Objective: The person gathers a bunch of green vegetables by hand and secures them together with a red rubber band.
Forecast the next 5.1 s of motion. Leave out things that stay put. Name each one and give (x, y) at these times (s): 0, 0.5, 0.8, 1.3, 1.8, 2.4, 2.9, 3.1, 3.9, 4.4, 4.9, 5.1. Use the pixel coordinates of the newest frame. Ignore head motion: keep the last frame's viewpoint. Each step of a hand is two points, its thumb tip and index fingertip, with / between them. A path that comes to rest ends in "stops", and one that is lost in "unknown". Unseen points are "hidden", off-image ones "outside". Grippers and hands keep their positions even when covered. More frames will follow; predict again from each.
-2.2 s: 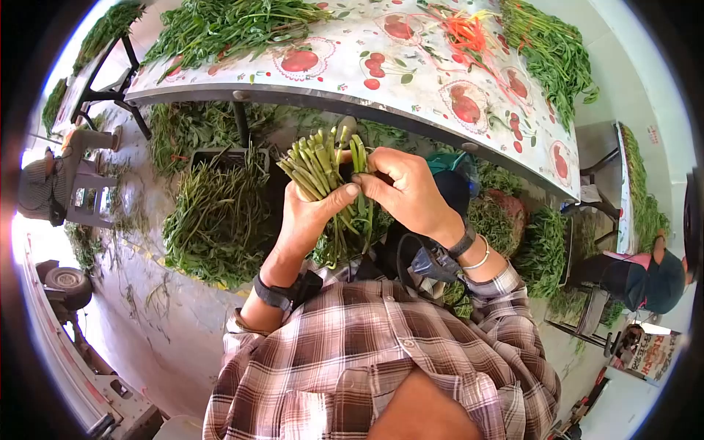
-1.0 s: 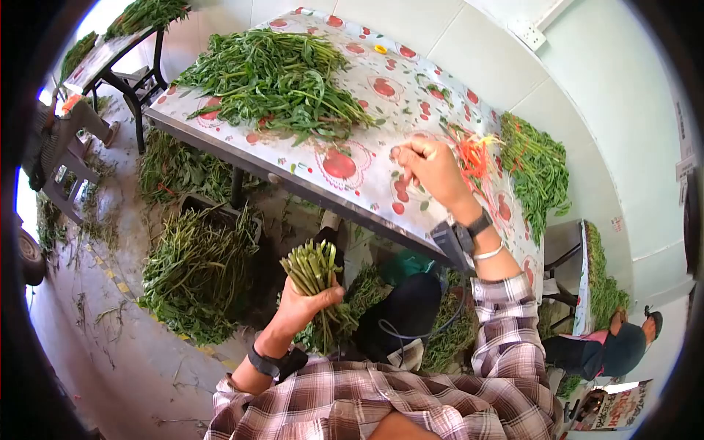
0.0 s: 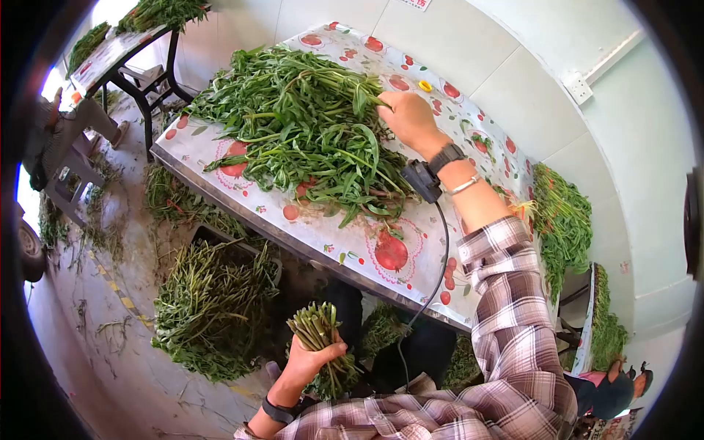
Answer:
bunch of green vegetable stalks: (323, 343) (333, 347) (346, 349) (369, 370) (427, 414) (428, 399) (416, 394) (415, 392) (407, 385) (413, 390) stops
few long leafy green stems: (341, 88) (381, 97) (432, 134) (488, 252) (464, 405) (473, 412) (449, 391) (440, 383) (429, 375) (433, 377) stops
left hand: (346, 346)/(337, 340) (357, 353)/(350, 347) (367, 356)/(361, 349) (389, 380)/(385, 370) (443, 421)/(453, 398) (442, 401)/(442, 391) (429, 388)/(429, 376) (426, 387)/(426, 375) (415, 379)/(418, 366) (426, 385)/(427, 371) stops
right hand: (379, 109)/(384, 109) (450, 124)/(447, 121) (493, 192)/(488, 179) (521, 291)/(519, 277) (482, 393)/(484, 390) (473, 402)/(481, 396) (450, 394)/(448, 384) (443, 386)/(438, 378) (446, 382)/(439, 377) (437, 384)/(438, 378) (441, 385)/(442, 380) (447, 385)/(449, 381)

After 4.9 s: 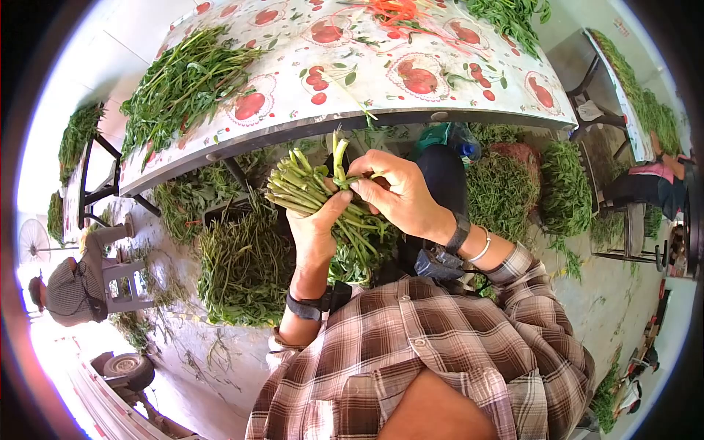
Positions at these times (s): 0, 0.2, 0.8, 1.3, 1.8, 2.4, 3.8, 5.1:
left hand: (346, 194)/(331, 183) (344, 193)/(328, 183) (339, 193)/(328, 175) (332, 190)/(321, 175) (340, 193)/(326, 180) (330, 192)/(314, 180) (348, 197)/(335, 186) (344, 194)/(330, 185)
right hand: (358, 187)/(350, 178) (360, 182)/(354, 174) (356, 168)/(351, 157) (348, 187)/(354, 183) (344, 191)/(352, 182) (350, 185)/(350, 179) (356, 176)/(349, 161) (353, 184)/(353, 171)

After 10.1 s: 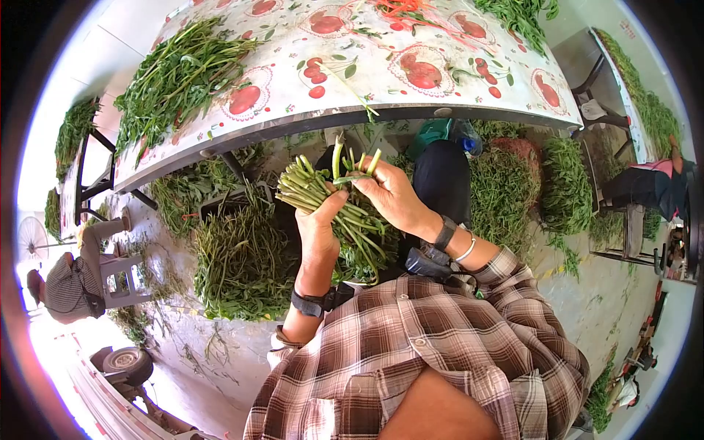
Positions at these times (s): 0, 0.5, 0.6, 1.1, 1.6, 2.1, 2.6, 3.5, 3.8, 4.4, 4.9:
left hand: (342, 193)/(330, 185) (340, 192)/(331, 184) (342, 192)/(332, 183) (347, 192)/(335, 183) (351, 193)/(339, 184) (349, 193)/(337, 185) (350, 194)/(339, 185) (353, 194)/(342, 185) (353, 193)/(342, 184) (355, 192)/(345, 182) (350, 193)/(337, 185)
right hand: (356, 181)/(356, 179) (358, 177)/(356, 178) (356, 176)/(356, 178) (362, 173)/(358, 168) (359, 173)/(358, 170) (360, 175)/(355, 168) (363, 173)/(359, 166) (361, 177)/(359, 170) (361, 177)/(359, 170) (363, 173)/(362, 168) (356, 182)/(350, 164)

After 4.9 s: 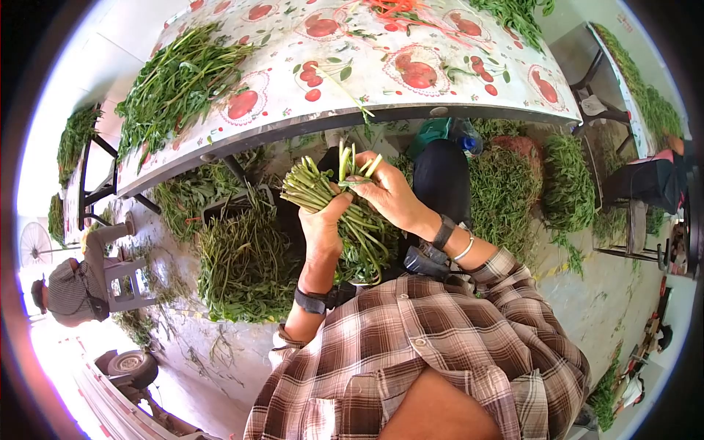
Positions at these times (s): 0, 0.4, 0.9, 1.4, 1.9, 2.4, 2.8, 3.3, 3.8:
bunch of green vegetable stalks: (339, 207) (341, 207) (343, 206) (347, 205) stops
left hand: (348, 194)/(335, 187) (350, 196)/(339, 189) (353, 199)/(347, 184) (359, 197)/(353, 182) (365, 204)/(360, 188) (374, 207)/(370, 190) (371, 204)/(365, 186) stops
right hand: (353, 183)/(347, 166) (351, 185)/(340, 170) (357, 182)/(351, 176) (362, 179)/(356, 167) (360, 181)/(353, 167) (365, 191)/(356, 180) (363, 189)/(349, 178) stops

